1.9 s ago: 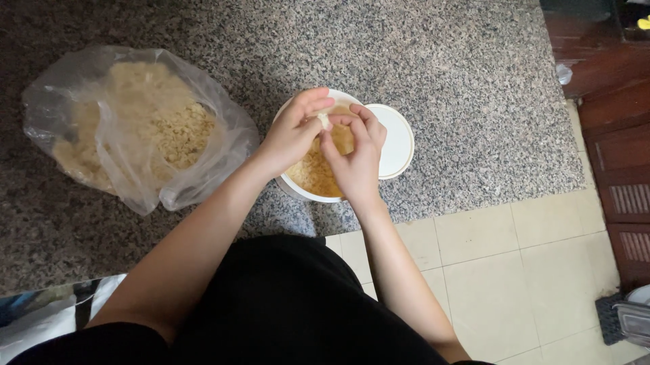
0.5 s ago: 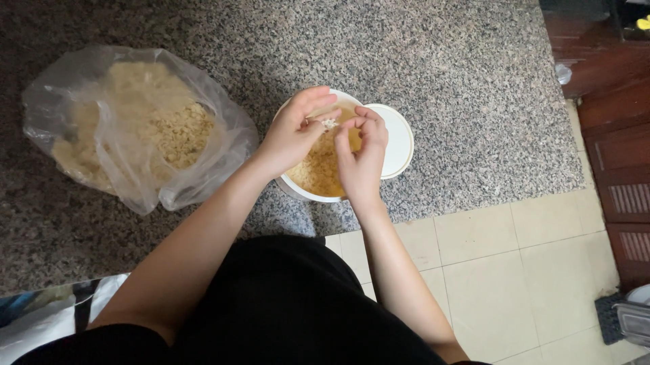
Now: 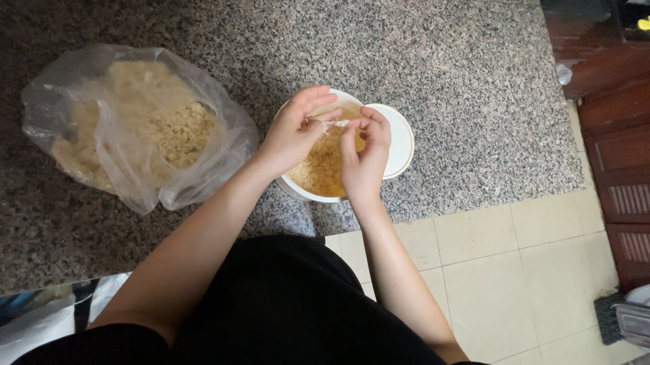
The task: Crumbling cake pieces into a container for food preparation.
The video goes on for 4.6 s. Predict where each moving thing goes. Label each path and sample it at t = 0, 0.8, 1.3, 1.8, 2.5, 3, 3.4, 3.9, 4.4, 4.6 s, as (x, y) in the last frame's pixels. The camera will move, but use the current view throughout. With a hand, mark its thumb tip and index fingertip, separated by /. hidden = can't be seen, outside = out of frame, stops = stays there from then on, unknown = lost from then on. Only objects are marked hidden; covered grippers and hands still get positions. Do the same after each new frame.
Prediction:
left hand: (317, 126)/(324, 85) (338, 130)/(335, 128) (334, 129)/(331, 126) (332, 126)/(330, 122) (335, 131)/(331, 126) (335, 125)/(332, 122) (335, 127)/(333, 123) (337, 126)/(339, 120) (340, 130)/(336, 125) (339, 133)/(333, 129)
right hand: (349, 127)/(349, 129) (352, 123)/(351, 122) (345, 128)/(345, 130) (373, 126)/(370, 130) (340, 129)/(341, 127) (343, 125)/(343, 119) (355, 125)/(360, 123) (350, 124)/(348, 125) (344, 126)/(343, 129) (344, 126)/(342, 129)

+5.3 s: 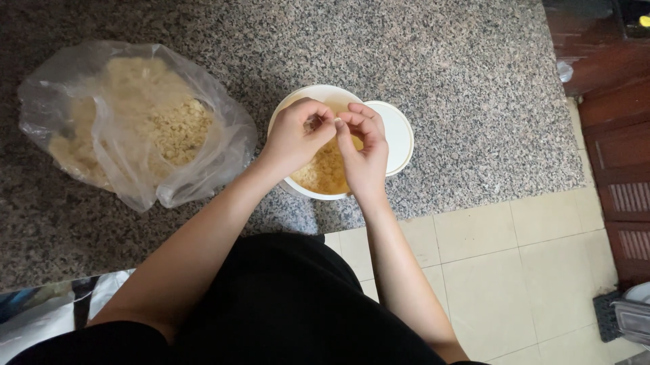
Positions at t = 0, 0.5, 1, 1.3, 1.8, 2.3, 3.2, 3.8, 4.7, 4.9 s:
small pale cake piece: (337, 120) (337, 121) (342, 120) (350, 128) (316, 121) (324, 124) hidden hidden hidden hidden
left hand: (334, 125)/(331, 122) (335, 127)/(331, 124) (333, 126)/(329, 123) (325, 119)/(330, 107) (332, 127)/(329, 96) (313, 122)/(319, 83) (324, 124)/(340, 100) (337, 138)/(351, 111) (244, 188)/(237, 181) (215, 175)/(217, 179)
right hand: (338, 123)/(339, 118) (342, 126)/(341, 124) (357, 122)/(353, 123) (370, 124)/(357, 127) (341, 124)/(341, 114) (326, 128)/(327, 124) (359, 116)/(350, 118) stops

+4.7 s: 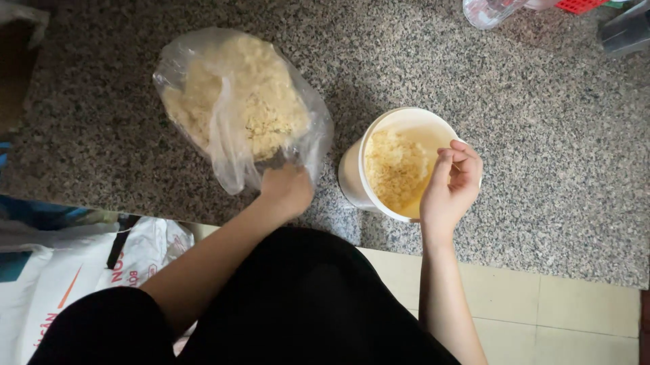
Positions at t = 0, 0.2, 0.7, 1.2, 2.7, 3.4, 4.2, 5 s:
pale crumbly cake clump: hidden hidden hidden (258, 122) (418, 140) (426, 142) (415, 143) (425, 143)
left hand: (304, 183)/(297, 175) (282, 164)/(281, 168) (268, 147)/(259, 138) (268, 129)/(259, 124) (426, 150)/(426, 129) (427, 143)/(426, 127) (409, 134)/(412, 121) (426, 152)/(422, 149)
right hand: (446, 150)/(441, 153) (447, 150)/(441, 152) (445, 148)/(439, 152) (446, 151)/(440, 154) (435, 148)/(435, 145) (429, 151)/(429, 153) (451, 151)/(445, 152) (429, 150)/(431, 148)

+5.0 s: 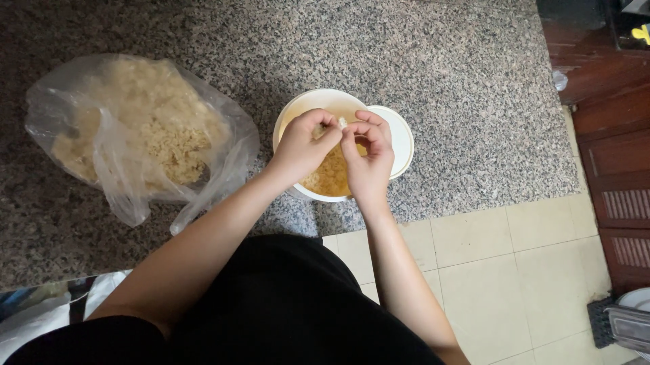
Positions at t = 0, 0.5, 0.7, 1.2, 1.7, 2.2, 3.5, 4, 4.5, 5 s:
pale crumbly cake clump: (340, 124) (340, 122) (342, 121) (338, 122) (340, 119) (337, 124) (327, 126) (334, 123) (343, 121) (348, 116)
left hand: (344, 132)/(341, 131) (336, 120)/(337, 120) (340, 122)/(341, 123) (339, 126)/(340, 120) (341, 127)/(339, 123) (333, 127)/(332, 122) (334, 133)/(327, 112) (340, 133)/(336, 129) (332, 128)/(330, 123) (330, 118)/(329, 116)
right hand: (344, 130)/(346, 128) (357, 126)/(357, 126) (346, 128)/(348, 127) (340, 131)/(342, 128) (340, 128)/(342, 126) (359, 123)/(356, 125) (344, 127)/(338, 128) (346, 123)/(340, 126) (362, 119)/(353, 125) (368, 118)/(362, 123)

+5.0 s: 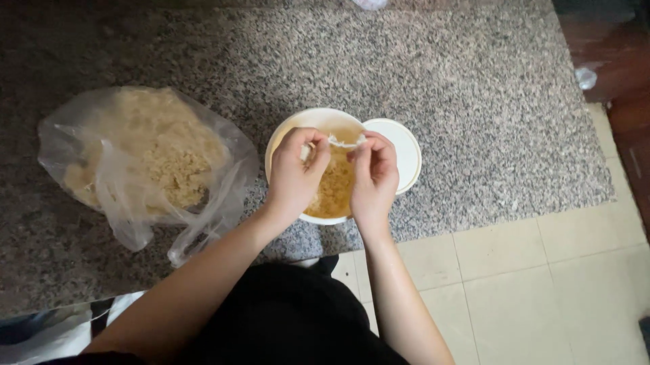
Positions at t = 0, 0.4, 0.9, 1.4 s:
right hand: (365, 143)/(359, 148) (340, 149)/(339, 147) (354, 152)/(352, 151) (335, 153)/(332, 149)

